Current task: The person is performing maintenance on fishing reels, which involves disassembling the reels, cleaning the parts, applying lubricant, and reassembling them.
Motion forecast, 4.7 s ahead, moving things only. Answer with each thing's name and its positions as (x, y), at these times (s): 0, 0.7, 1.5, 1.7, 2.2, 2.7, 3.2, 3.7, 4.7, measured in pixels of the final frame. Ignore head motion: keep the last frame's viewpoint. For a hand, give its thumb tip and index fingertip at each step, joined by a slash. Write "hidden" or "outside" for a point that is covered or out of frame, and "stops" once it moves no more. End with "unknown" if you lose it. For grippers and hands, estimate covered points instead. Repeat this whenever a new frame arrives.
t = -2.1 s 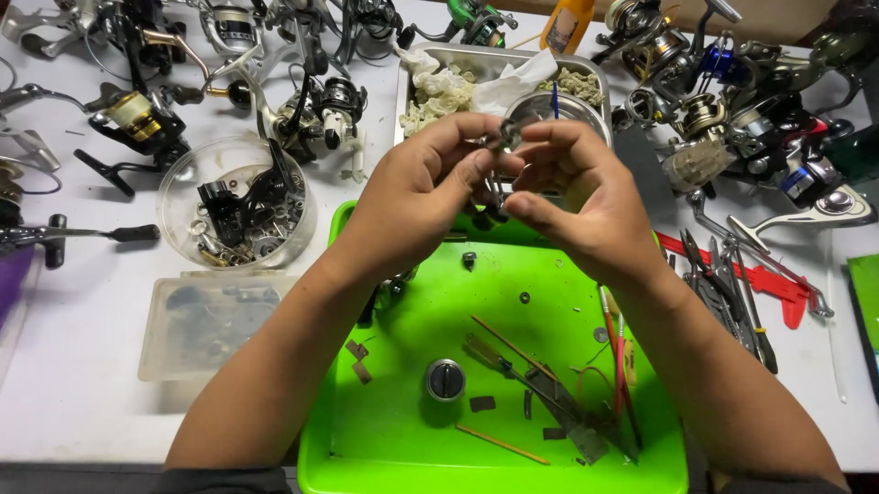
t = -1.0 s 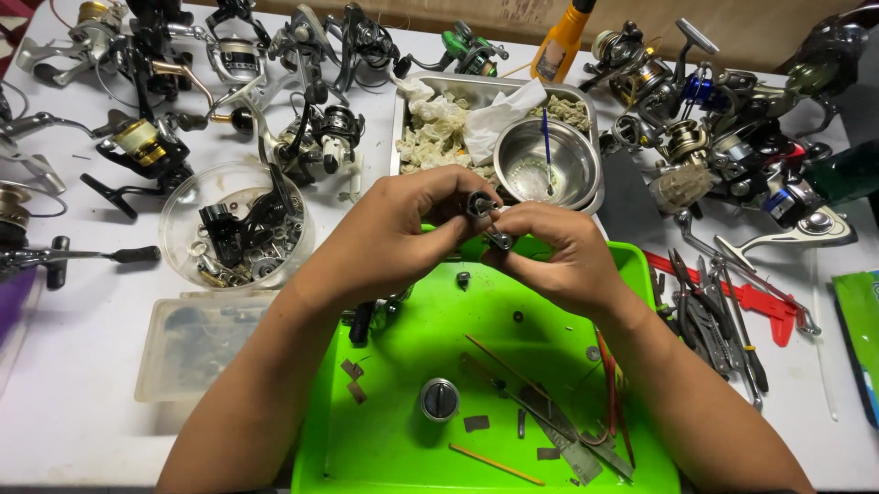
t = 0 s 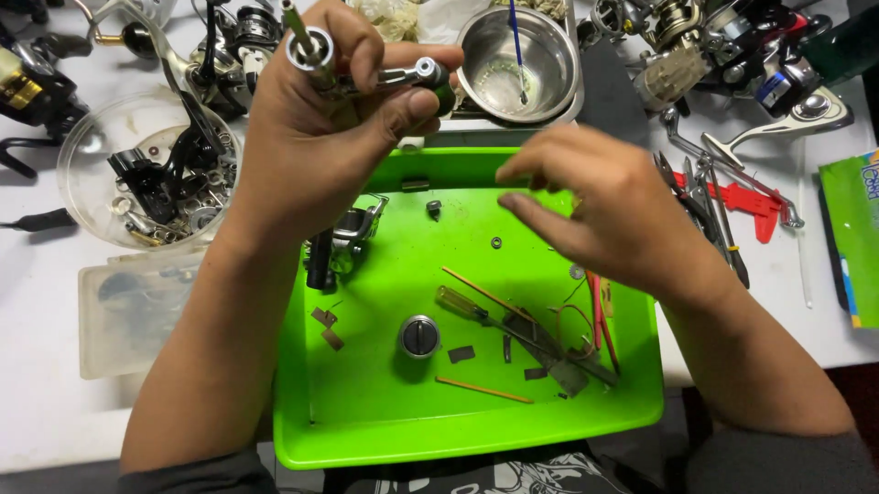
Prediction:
metal reel crank handle with black knob: (371, 75) (421, 106) (453, 133) (454, 135) (455, 133) (448, 134) (454, 167) (463, 133) (437, 85)
thin wooden stick: (488, 295) (526, 237) (580, 85) (578, 100) (547, 152) (596, 102) (573, 128) (575, 146) (553, 106)
left hand: (430, 99)/(364, 84) (452, 128)/(409, 114) (439, 144)/(461, 113) (422, 150)/(463, 113) (446, 139)/(463, 107) (450, 142)/(462, 123) (450, 134)/(484, 127) (451, 149)/(480, 76) (453, 138)/(452, 15)
right hand: (500, 201)/(502, 181) (551, 261)/(551, 264) (514, 119)/(535, 99) (514, 122)/(535, 106) (501, 139)/(504, 133) (521, 109)/(524, 114) (498, 132)/(500, 133) (491, 127)/(504, 127) (492, 119)/(507, 107)

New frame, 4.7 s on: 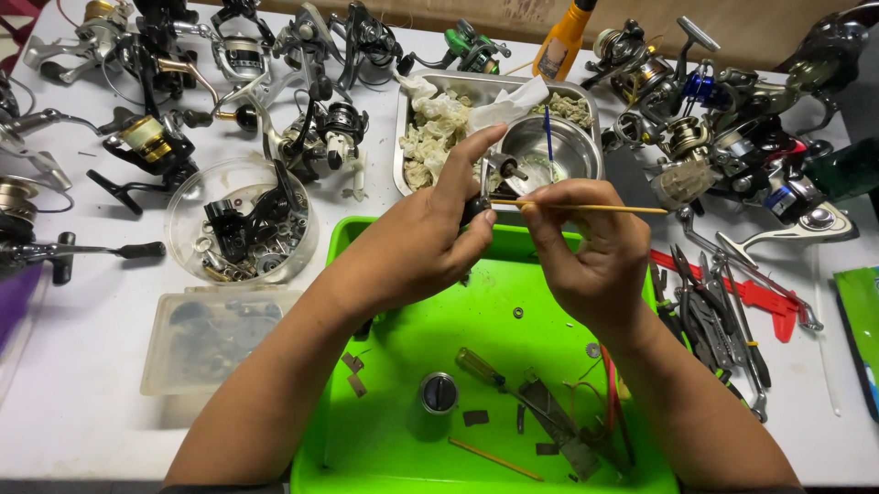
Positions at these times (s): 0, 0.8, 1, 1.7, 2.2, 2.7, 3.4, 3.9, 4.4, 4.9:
metal reel crank handle with black knob: (486, 178) (483, 221) (482, 234) (472, 261) (482, 264) (487, 265) (486, 262) (475, 267) (474, 258) (481, 261)
thin wooden stick: (580, 207) (592, 210) (590, 216) (594, 247) (574, 263) (591, 242) (574, 276) (589, 288) (592, 270) (585, 279)
left hand: (495, 220)/(503, 130) (486, 222)/(491, 191) (476, 216)/(475, 193) (475, 199)/(471, 205) (479, 197)/(474, 200) (488, 211)/(478, 206) (482, 195)/(480, 196) (488, 199)/(491, 208) (478, 191)/(482, 199) (484, 199)/(481, 202)
right hand: (528, 208)/(541, 199) (535, 211)/(549, 208) (536, 221)/(549, 212) (541, 237)/(549, 233) (517, 242)/(523, 244) (528, 228)/(534, 234) (517, 244)/(524, 252) (530, 257)/(535, 274) (529, 243)/(535, 251) (522, 244)/(526, 259)

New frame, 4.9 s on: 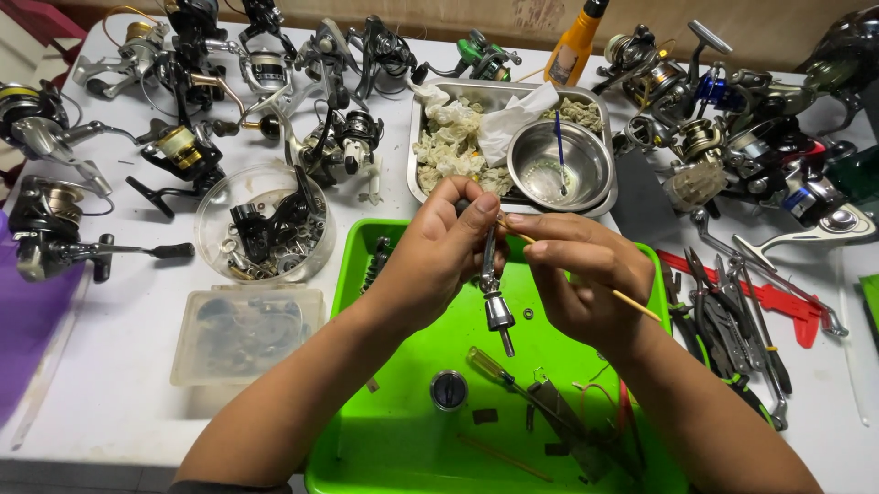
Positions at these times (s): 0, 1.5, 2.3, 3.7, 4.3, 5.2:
metal reel crank handle with black knob: (489, 261) (488, 147) (516, 126) (526, 134) stops
thin wooden stick: (581, 272) (530, 290) (507, 309) stops
small blue paintbrush: (560, 151) (560, 151) (558, 137) (601, 81) (569, 97) (570, 101)
left hand: (491, 200)/(489, 204) (488, 87)/(481, 90) (493, 116)/(509, 98) (493, 139)/(497, 98) stops
right hand: (526, 242)/(529, 256) (541, 323)/(530, 278) (565, 148)/(568, 111) (596, 93)/(613, 84) (566, 106)/(579, 102) (568, 109)/(578, 104)

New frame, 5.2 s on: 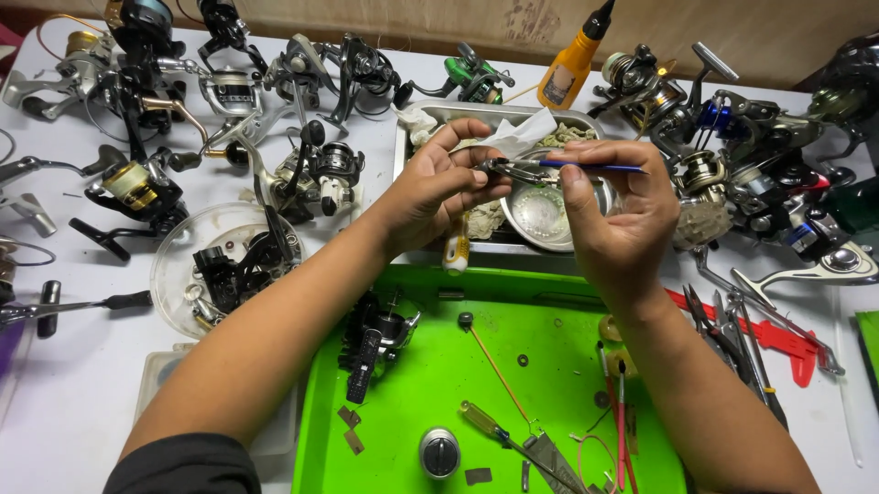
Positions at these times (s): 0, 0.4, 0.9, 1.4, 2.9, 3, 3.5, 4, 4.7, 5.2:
thin wooden stick: (501, 376) (501, 376) (501, 376) (501, 376) (501, 376) (497, 372) (504, 376) (646, 185) (562, 206) (562, 202)
small blue paintbrush: (574, 165) (573, 173) (682, 132) (556, 211) stops
left hand: (484, 179)/(484, 134) (485, 180)/(485, 134) (478, 178)/(480, 133) (470, 170)/(468, 127) (513, 213)/(516, 188) (512, 214)/(515, 189) (511, 214)/(514, 188) (510, 216)/(513, 188) (503, 210)/(507, 194) (500, 219)/(504, 200)
right hand: (570, 165)/(582, 161) (563, 175)/(576, 168) (679, 135)/(703, 128) (572, 190)/(599, 133) (510, 340)/(522, 335) (496, 382)/(527, 382) (523, 389)/(539, 393) (586, 205)/(600, 197) (525, 202)/(535, 201) (527, 202)/(531, 206)

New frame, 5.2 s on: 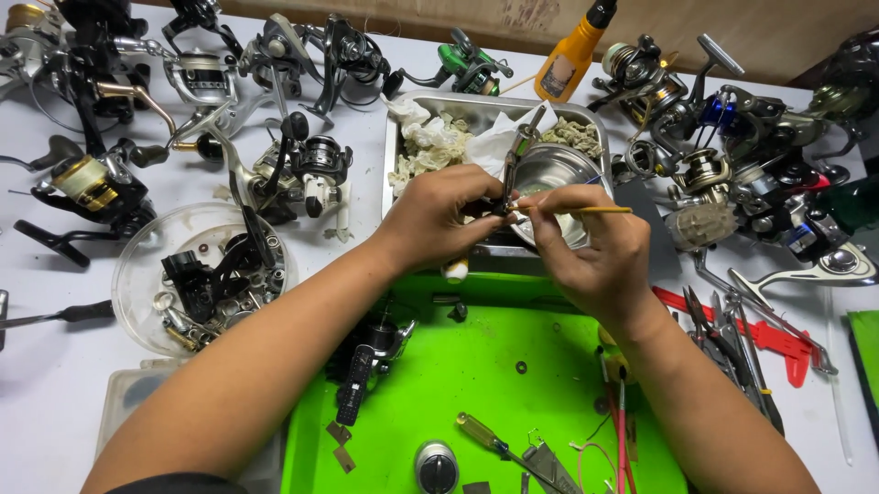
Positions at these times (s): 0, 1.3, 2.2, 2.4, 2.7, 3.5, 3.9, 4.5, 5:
thin wooden stick: (574, 209) (563, 223) (576, 212) (584, 201) (578, 209) (600, 211) (585, 212) (566, 209) (579, 203)
left hand: (500, 221)/(505, 201) (506, 211)/(503, 197) stops
right hand: (532, 206)/(537, 210) (526, 213)/(529, 218) (539, 210)/(549, 211) (547, 201)/(557, 200) (546, 206)/(551, 209) (561, 203)/(572, 206) (549, 204)/(559, 206) (534, 199)/(540, 211) (541, 200)/(546, 202)

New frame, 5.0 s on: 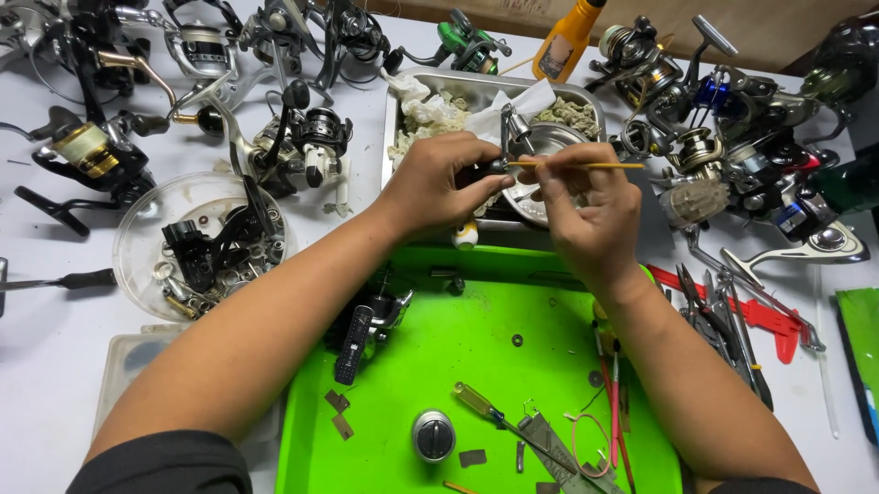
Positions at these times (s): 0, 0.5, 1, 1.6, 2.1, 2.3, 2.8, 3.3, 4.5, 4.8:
metal reel crank handle with black knob: (508, 137) (513, 140) (515, 140) (518, 145) (515, 131) (516, 142) (516, 164) (528, 163) (514, 153) (512, 155)
thin wooden stick: (577, 165) (584, 158) (580, 167) (580, 164) (617, 154) (602, 160) (582, 157) (597, 157) (594, 161) (592, 162)
left hand: (508, 180)/(510, 160) (506, 185)/(512, 164) (505, 184)/(512, 160) (503, 182)/(513, 163) (500, 171)/(510, 141) (502, 171)/(514, 142) (501, 179)/(513, 136) (503, 172)/(515, 147) (506, 180)/(515, 157) (506, 180)/(516, 155)
right hand: (539, 164)/(544, 167) (549, 160)/(558, 161) (546, 166)/(553, 167) (542, 165)/(550, 168) (580, 155)/(581, 157) (568, 156)/(559, 162) (542, 170)/(538, 152) (547, 164)/(547, 158) (561, 161)/(571, 158) (552, 161)/(563, 159)

